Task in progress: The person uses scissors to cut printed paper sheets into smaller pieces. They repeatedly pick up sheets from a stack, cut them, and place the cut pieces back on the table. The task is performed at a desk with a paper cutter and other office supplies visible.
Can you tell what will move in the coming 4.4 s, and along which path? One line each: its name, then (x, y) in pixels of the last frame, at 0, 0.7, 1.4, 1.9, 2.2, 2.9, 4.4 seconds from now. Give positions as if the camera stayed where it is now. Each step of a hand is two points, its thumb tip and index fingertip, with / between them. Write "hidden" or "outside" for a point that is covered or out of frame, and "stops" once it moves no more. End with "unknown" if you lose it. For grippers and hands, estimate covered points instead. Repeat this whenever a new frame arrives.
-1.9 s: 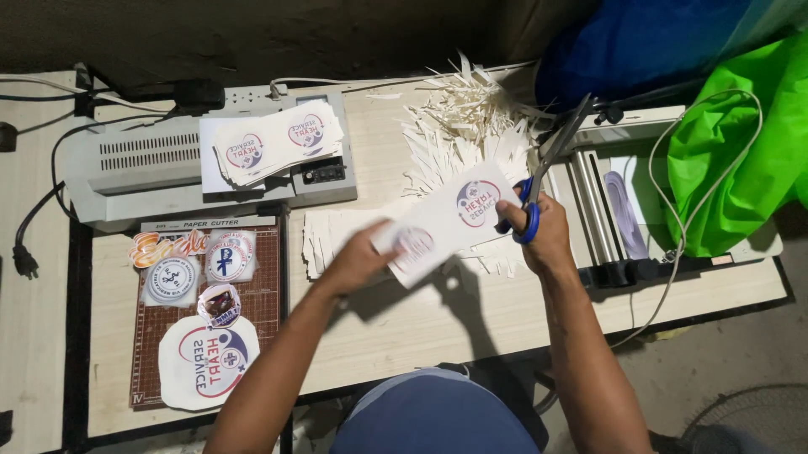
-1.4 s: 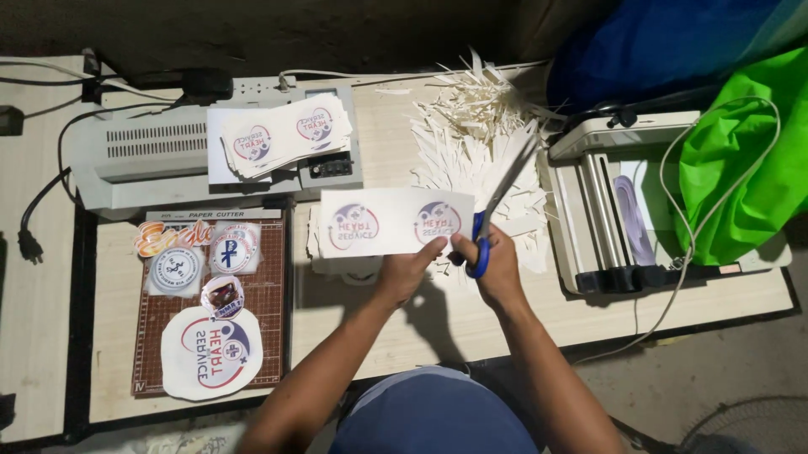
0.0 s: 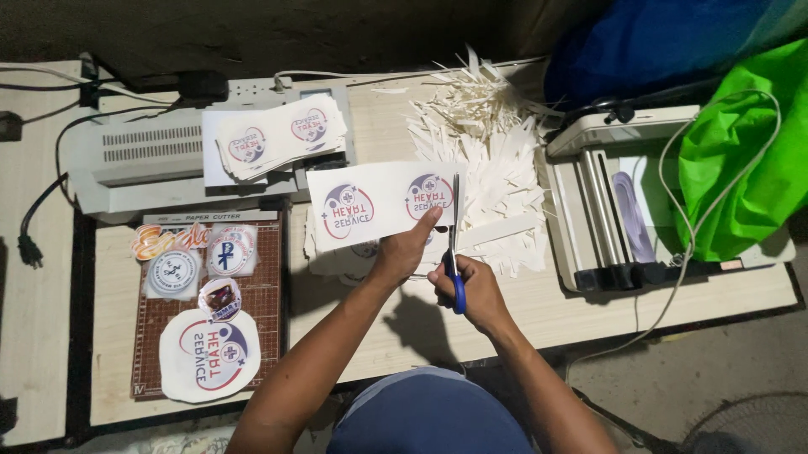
blue-handled scissors: (454, 246) (508, 217) (449, 264) (442, 259) (445, 257) (453, 245) (477, 219)
paper sheet with two heart logos: (384, 203) (421, 207) (406, 167) (409, 159) (412, 158) (427, 174) (447, 207)
left hand: (438, 211)/(437, 208) (443, 259)/(442, 250) (411, 207)/(403, 192) (414, 202)/(407, 184) (419, 201)/(413, 182) (428, 219)/(422, 197) (443, 249)/(440, 224)
right hand: (430, 274)/(438, 281) (479, 239)/(480, 238) (427, 294)/(432, 288) (421, 294)/(426, 298) (423, 288)/(432, 298) (427, 271)/(435, 282) (451, 235)/(443, 235)

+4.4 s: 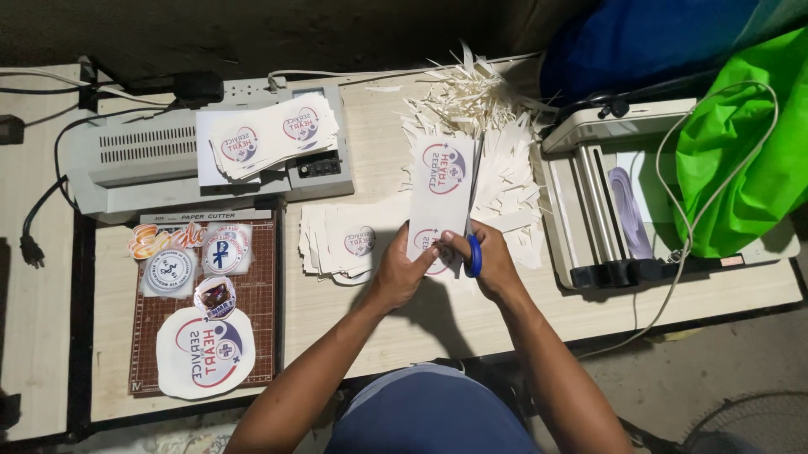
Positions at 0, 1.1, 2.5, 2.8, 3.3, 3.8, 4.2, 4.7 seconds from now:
blue-handled scissors: (471, 217) (476, 206) (456, 259) (455, 261) (455, 259) (474, 202) (463, 206) (461, 203)
paper sheet with two heart logos: (441, 206) (333, 168) (276, 134) stops
paper sheet with two heart logos: (366, 238) (366, 238) (366, 238) (374, 236) (365, 233) (379, 225) (361, 232) (357, 227)
left hand: (438, 248)/(435, 223) (291, 185)/(284, 184) (356, 246)/(346, 221) (357, 246)/(348, 224) (344, 228)/(339, 230) (336, 226)/(335, 223) (334, 231)/(336, 228) (327, 226)/(328, 225)
right hand: (445, 233)/(438, 234) (455, 232)/(455, 235) (440, 290)/(441, 293) (440, 290)/(440, 294) (441, 289)/(439, 293) (447, 228)/(458, 225) (439, 224)/(451, 218) (432, 225)/(438, 220)

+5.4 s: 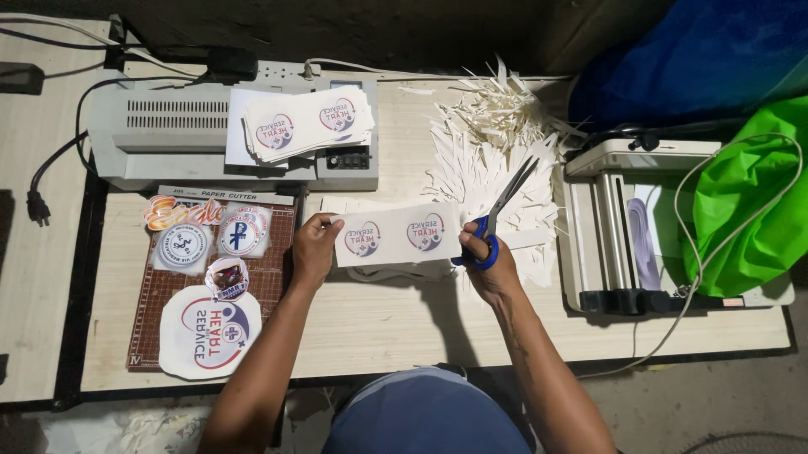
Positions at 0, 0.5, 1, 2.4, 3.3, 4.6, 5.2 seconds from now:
blue-handled scissors: (494, 214) (486, 214) (483, 222) (490, 190) (441, 270) (485, 253) (518, 234)
paper sheet with two heart logos: (396, 235) (403, 242) (399, 240) (445, 290) (359, 208) (419, 213) (466, 196)
left hand: (341, 222)/(343, 220) (351, 225)/(351, 223) (349, 226)/(348, 226) (444, 327)/(439, 327) (423, 215)/(418, 200) (473, 237)/(466, 229) (460, 243)/(459, 221)
right hand: (462, 236)/(465, 228) (453, 242)/(459, 231) (459, 232)/(453, 243) (465, 229)/(470, 216) (416, 304)/(424, 298) (456, 275)/(460, 285) (478, 254)/(482, 254)

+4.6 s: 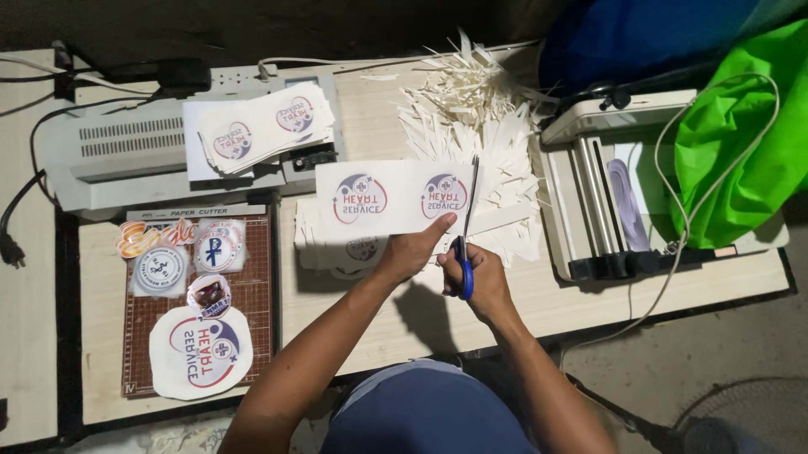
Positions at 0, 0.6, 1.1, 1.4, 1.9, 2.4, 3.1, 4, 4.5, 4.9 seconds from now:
blue-handled scissors: (466, 232) (496, 209) (442, 257) (435, 250) (438, 252) (438, 250) (438, 251) (442, 237) (448, 219) (453, 221)
paper sheet with two heart logos: (395, 199) (441, 177) (391, 146) (392, 150) (390, 147) (390, 147) (394, 150) (402, 167) (415, 186) (421, 191)
left hand: (451, 217)/(445, 210) (439, 225)/(437, 203) (400, 194)/(392, 169) (401, 196)/(393, 170) (400, 194)/(393, 168) (400, 194)/(392, 167) (402, 199)/(390, 168) (408, 218)/(398, 183) (413, 236)/(405, 200) (416, 241)/(412, 206)
right hand: (439, 257)/(445, 267) (458, 233)/(463, 233) (423, 293)/(426, 284) (416, 286)/(421, 281) (419, 287)/(423, 283) (418, 286)/(421, 281) (418, 283)/(424, 288) (419, 266)/(430, 276) (424, 250)/(420, 255) (426, 247)/(427, 253)

